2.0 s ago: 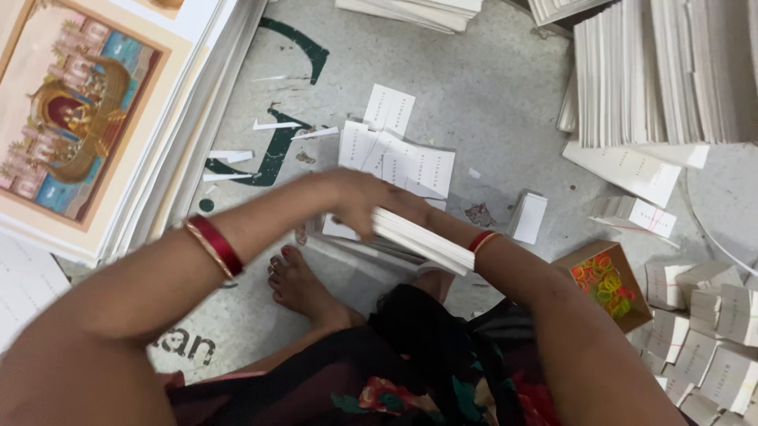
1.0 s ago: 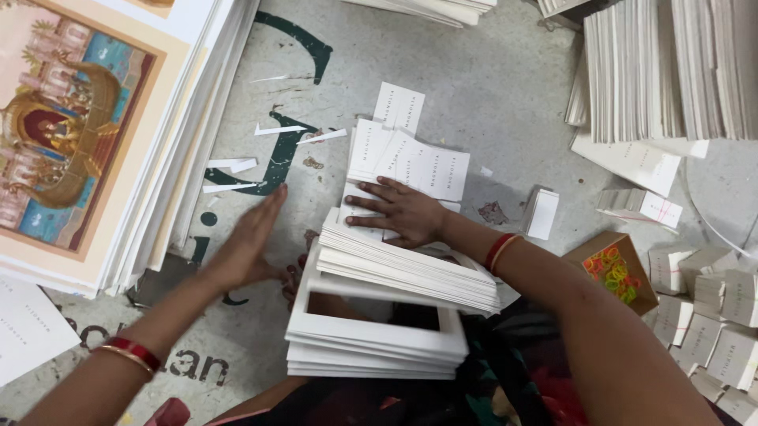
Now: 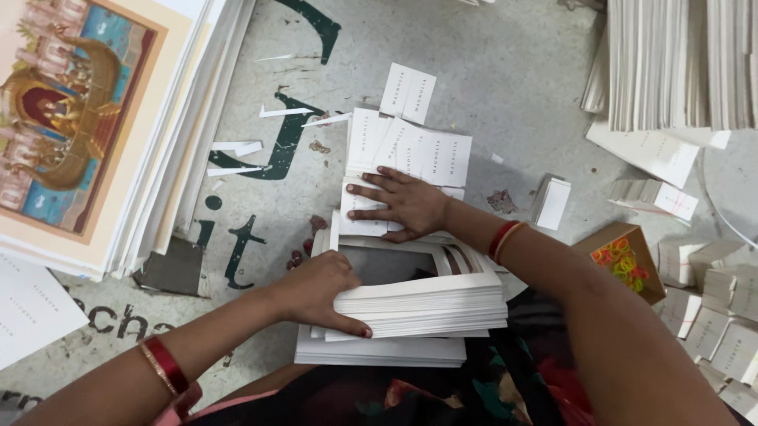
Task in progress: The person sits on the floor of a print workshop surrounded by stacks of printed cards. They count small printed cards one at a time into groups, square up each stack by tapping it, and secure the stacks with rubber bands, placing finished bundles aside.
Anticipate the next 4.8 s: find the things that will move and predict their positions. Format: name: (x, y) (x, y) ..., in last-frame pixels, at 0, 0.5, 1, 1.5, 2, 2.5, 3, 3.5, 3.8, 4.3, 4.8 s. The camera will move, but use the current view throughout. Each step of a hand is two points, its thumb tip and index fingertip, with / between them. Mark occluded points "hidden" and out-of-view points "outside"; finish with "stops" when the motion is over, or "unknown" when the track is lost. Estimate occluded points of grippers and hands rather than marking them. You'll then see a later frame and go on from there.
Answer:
stack of white cut-out paper frames: (403, 288) (405, 298) (401, 304) (407, 308) (409, 309) (405, 307) (408, 334) (374, 310) (372, 297) (376, 300) (263, 240)
thick stack of small printed white cards: (367, 207) (360, 220) (356, 217) (351, 226) hidden hidden hidden hidden (361, 216) stops
left hand: (366, 338)/(345, 301) (406, 325)/(381, 307) (386, 361)/(361, 317) (396, 368)/(367, 321) (394, 360)/(361, 316) (399, 365)/(368, 324) (398, 418)/(380, 377) outside/(370, 338) (382, 401)/(370, 314) (387, 393)/(400, 327) (162, 366)/(201, 260)
right hand: (386, 241)/(350, 217) (389, 250)/(345, 231) (381, 245)/(343, 219) (375, 249)/(341, 219) (332, 244)/(319, 234) (327, 237)/(330, 230) (336, 227)/(338, 217) (337, 223)/(329, 208) (408, 224)/(402, 205) (430, 240)/(421, 223) (420, 204)/(390, 130)

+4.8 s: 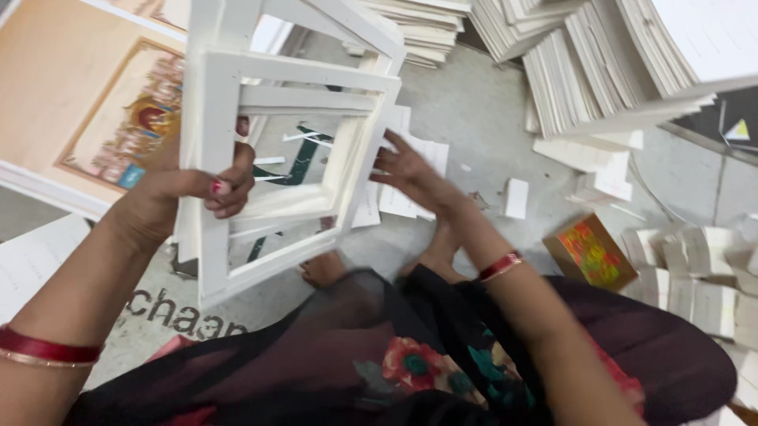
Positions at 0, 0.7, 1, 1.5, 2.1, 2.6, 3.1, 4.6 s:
stack of white cut-out paper frames: (290, 148) (243, 207) (244, 197) (242, 188) (280, 92) outside hidden outside
thick stack of small printed white cards: (365, 206) (365, 206) (365, 206) (365, 206) (365, 206) (365, 206) (365, 206) (335, 195)
left hand: (224, 196)/(255, 142) (229, 246)/(215, 220) (230, 223)/(222, 218) (225, 213)/(211, 202) (232, 160)/(226, 145) (252, 224)/(247, 204) (286, 236)/(286, 226) (342, 205)/(322, 184)
right hand: (398, 162)/(377, 128) (309, 218)/(313, 190) (304, 204)/(310, 192) (316, 206)/(317, 180) (372, 138)/(361, 150) outside (466, 12)/(470, 20) (349, 206)/(345, 167)

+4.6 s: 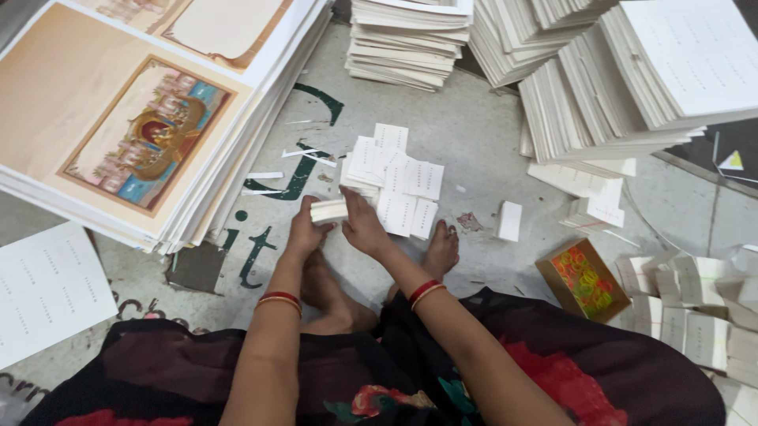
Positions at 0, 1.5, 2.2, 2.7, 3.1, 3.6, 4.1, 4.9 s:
thick stack of small printed white cards: (329, 212) (365, 175) (369, 194) (371, 191) (358, 197) (350, 191) (357, 199) (365, 187)
left hand: (337, 221)/(319, 199) (351, 156)/(349, 157) (341, 158)/(374, 185) (340, 154)/(372, 180) (328, 150)/(357, 178) (311, 136)/(342, 164) (306, 140)/(343, 164) (350, 136)/(359, 139)
right hand: (344, 223)/(342, 184) (387, 151)/(388, 152) (420, 160)/(402, 184) (429, 155)/(402, 176) (395, 141)/(387, 170) (402, 147)/(377, 186) (390, 142)/(387, 181) (425, 141)/(383, 151)

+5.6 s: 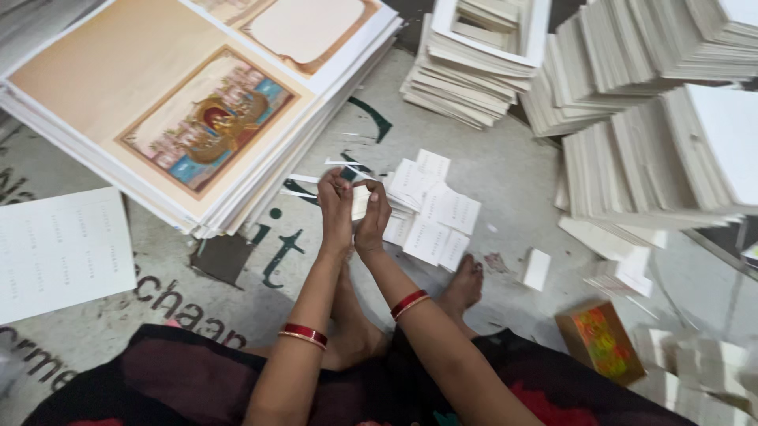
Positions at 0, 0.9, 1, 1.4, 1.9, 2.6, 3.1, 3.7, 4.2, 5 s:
thick stack of small printed white cards: (360, 202) (343, 192) (350, 177) (409, 164) (427, 188) (627, 227) (536, 240) (426, 232) (429, 239) (432, 223)
small narrow stack of white cards: (535, 269) (535, 269) (535, 269) (535, 269) hidden hidden hidden (529, 263) (520, 260) hidden
left hand: (349, 180)/(340, 167) (317, 176)/(346, 168) (316, 165)/(354, 155) (367, 144)/(417, 131) (410, 193)/(433, 122) (613, 176)/(639, 123) (541, 223)/(534, 192) (429, 215)/(434, 214) (432, 222)/(423, 216) (415, 215)/(421, 220)
right hand: (376, 191)/(358, 185) (387, 163)/(352, 170) (403, 171)/(376, 168) (447, 186)/(453, 189) (437, 341)/(525, 227) (530, 324)/outside (612, 270)/(606, 209) (526, 255)/(536, 267) (507, 263)/(536, 261) (425, 250)/(440, 216)

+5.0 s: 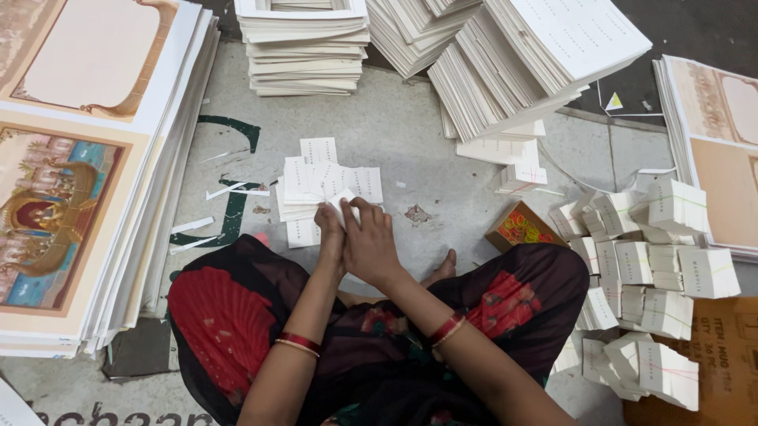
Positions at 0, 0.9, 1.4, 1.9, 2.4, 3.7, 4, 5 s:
thick stack of small printed white cards: (342, 207) (371, 226) (376, 229) (370, 223) (375, 225) (367, 226) stops
left hand: (325, 207)/(335, 206) (375, 222)/(358, 213) (354, 206)/(361, 206) (367, 208)/(355, 206) (365, 208)/(363, 204) (368, 206)/(357, 204) (361, 205)/(354, 204) (354, 206)/(358, 206)
right hand: (346, 238)/(343, 200) (376, 250)/(387, 206) (413, 230)/(401, 209) (372, 255)/(402, 199) (405, 235)/(406, 204) (410, 240)/(405, 211) (415, 228)/(413, 202) (415, 223)/(432, 185)

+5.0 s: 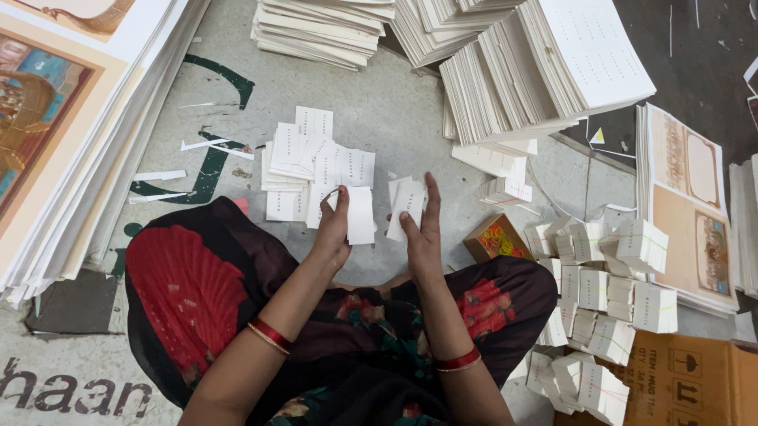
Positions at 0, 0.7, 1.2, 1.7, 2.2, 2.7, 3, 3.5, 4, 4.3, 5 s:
thick stack of small printed white cards: (353, 213) (349, 208) (350, 205) (348, 204) (343, 203) (342, 199) (346, 198) (357, 205) (359, 207) (355, 212) (351, 216)
small narrow stack of white cards: (407, 208) (393, 211) (409, 206) (388, 213) (403, 212) (400, 222) (400, 225) (400, 226) (403, 225) (403, 222) (399, 217)
left hand: (343, 188)/(344, 189) (337, 189)/(329, 189) (345, 188)/(328, 182) (347, 191)/(329, 189) (355, 195)/(330, 185) (365, 200)/(333, 184) (370, 202)/(335, 185) (378, 209)/(354, 183) (374, 207)/(360, 184) (358, 204)/(355, 183) (347, 204)/(366, 190)
right hand: (405, 218)/(428, 182) (357, 241)/(373, 211) (391, 220)/(394, 215) (362, 237)/(371, 224) (356, 242)/(384, 209) (381, 235)/(383, 219) (389, 230)/(384, 219) (389, 235)/(386, 228) (395, 231)/(392, 227) (399, 228)/(395, 227) (388, 230)/(392, 238)

